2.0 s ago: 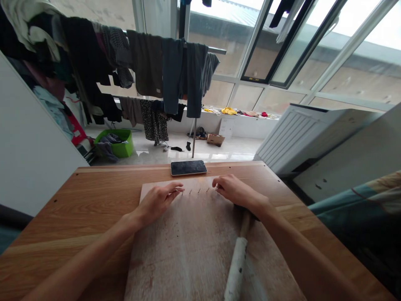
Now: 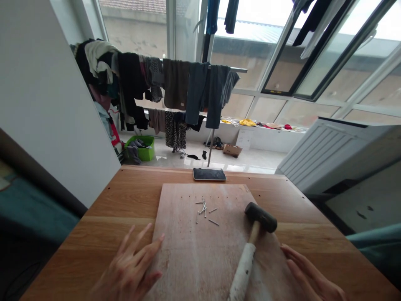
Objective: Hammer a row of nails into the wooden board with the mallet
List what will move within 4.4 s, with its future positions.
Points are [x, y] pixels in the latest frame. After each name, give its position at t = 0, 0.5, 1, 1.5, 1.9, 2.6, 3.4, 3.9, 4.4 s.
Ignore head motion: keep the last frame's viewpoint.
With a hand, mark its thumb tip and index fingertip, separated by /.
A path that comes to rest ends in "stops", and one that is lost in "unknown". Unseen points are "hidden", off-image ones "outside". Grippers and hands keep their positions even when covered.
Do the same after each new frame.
rubber mallet with white handle: [250, 249] [250, 249] [250, 249] [250, 249] [250, 249] [250, 246] [274, 242] [265, 231] [266, 230]
wooden board: [210, 242] [141, 239] [172, 238] [213, 238] stops

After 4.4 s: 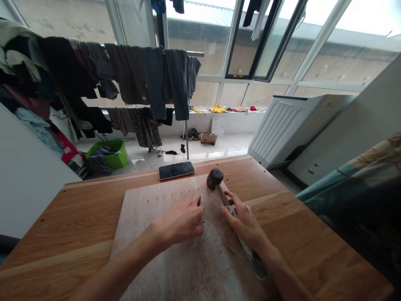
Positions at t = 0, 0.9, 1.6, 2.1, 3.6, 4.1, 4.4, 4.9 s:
rubber mallet with white handle: [233, 215] [234, 215] [235, 216] [232, 217] [234, 215] [236, 216] [237, 217] [226, 219]
left hand: [198, 224]/[197, 225] [209, 186]/[211, 185] [207, 187]/[209, 182] [207, 187]/[209, 181] [198, 199]/[203, 200] [196, 186]/[197, 187] [198, 187]/[199, 188] [199, 188]/[200, 189]
right hand: [223, 204]/[221, 192] [225, 202]/[223, 194] [225, 198]/[227, 207] [221, 204]/[216, 199] [216, 196]/[220, 193] [220, 194]/[220, 194] [221, 195]/[221, 194] [212, 194]/[209, 192]

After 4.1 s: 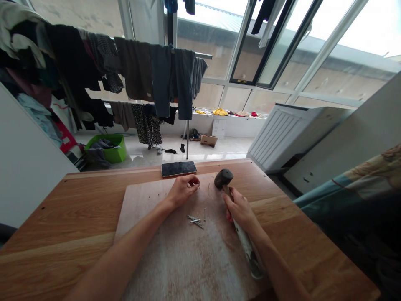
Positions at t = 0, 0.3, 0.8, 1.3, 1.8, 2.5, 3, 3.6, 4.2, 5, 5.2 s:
rubber mallet with white handle: [236, 217] [237, 218] [227, 219] [224, 222] [231, 218] [232, 218] [231, 218] [230, 217] [214, 226] [229, 219] [231, 219]
left hand: [198, 185]/[199, 186] [200, 186]/[201, 187] [201, 187]/[201, 188] [200, 187]/[201, 189] [201, 204]/[210, 204] [199, 200]/[207, 200] [192, 187]/[194, 186] [191, 188]/[194, 188] [188, 190]/[194, 185] [188, 225]/[189, 220] [189, 227]/[187, 224]
right hand: [222, 195]/[222, 194] [222, 195]/[222, 195] [216, 193]/[211, 191] [211, 197]/[211, 205] [222, 190]/[220, 195] [220, 191]/[221, 197] [220, 192]/[221, 197] [221, 191]/[220, 195] [201, 204]/[201, 212] [219, 192]/[218, 196] [220, 192]/[222, 199]

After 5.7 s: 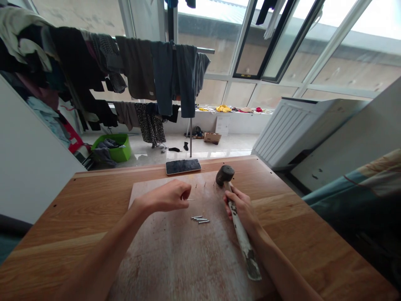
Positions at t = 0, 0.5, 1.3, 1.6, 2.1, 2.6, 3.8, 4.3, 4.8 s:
rubber mallet with white handle: [236, 217] [236, 218] [234, 217] [232, 215] [214, 220] [211, 222] [218, 219] stops
left hand: [184, 203]/[183, 201] [180, 189]/[185, 191] [189, 190]/[190, 190] [188, 188]/[188, 188] [189, 187]/[190, 188] [189, 187]/[189, 188] [198, 223]/[195, 224] [173, 187]/[178, 189] [177, 189]/[181, 192]
right hand: [224, 191]/[226, 197] [224, 191]/[224, 197] [223, 191]/[223, 198] [220, 187]/[219, 192] [205, 197]/[201, 195] [201, 200]/[194, 194] [209, 194]/[207, 197] stops

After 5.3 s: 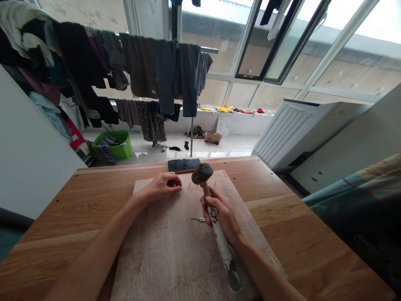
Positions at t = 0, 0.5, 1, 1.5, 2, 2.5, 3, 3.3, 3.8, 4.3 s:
rubber mallet with white handle: [215, 220] [206, 222] [205, 223] [211, 219] [217, 217] [216, 218] [217, 218] [217, 218] [216, 218] [212, 220]
steel nail: hidden hidden hidden hidden hidden [186, 209] [171, 191] stops
left hand: [182, 189]/[180, 188] [182, 188]/[180, 189] [181, 188]/[180, 188] [183, 193]/[178, 190] [189, 220]/[189, 220] [180, 211]/[178, 210] [165, 192]/[168, 194] [169, 191]/[169, 193] [174, 191]/[173, 191] [175, 189]/[173, 191]
right hand: [205, 196]/[203, 198] [195, 200]/[189, 193] [194, 203]/[187, 194] [202, 195]/[199, 194] [208, 193]/[207, 196] [208, 193]/[205, 194] [208, 194]/[206, 195] [208, 193]/[204, 192] [207, 193]/[205, 193] [202, 196]/[201, 199]

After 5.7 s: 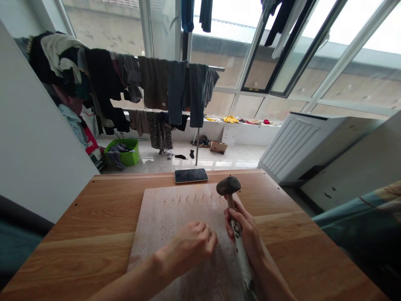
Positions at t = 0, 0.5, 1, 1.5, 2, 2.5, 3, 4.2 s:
rubber mallet with white handle: [238, 234] [236, 235] [231, 235] [212, 235] [194, 238] [239, 246] [243, 250] [243, 244]
steel nail: hidden hidden [208, 240] [208, 240] [208, 240] [208, 240] hidden [165, 200]
left hand: [208, 240]/[211, 242] [210, 243]/[209, 245] [173, 197]/[174, 197] [173, 200]/[174, 199] [173, 200]/[175, 197] [197, 229]/[201, 232] [197, 235]/[203, 244] [165, 202]/[168, 193]
right hand: [227, 208]/[225, 213] [224, 210]/[224, 217] [221, 212]/[217, 210] [200, 211]/[199, 214] [180, 213]/[177, 212] [225, 236]/[220, 223] [230, 239]/[225, 230] [229, 238]/[226, 235]

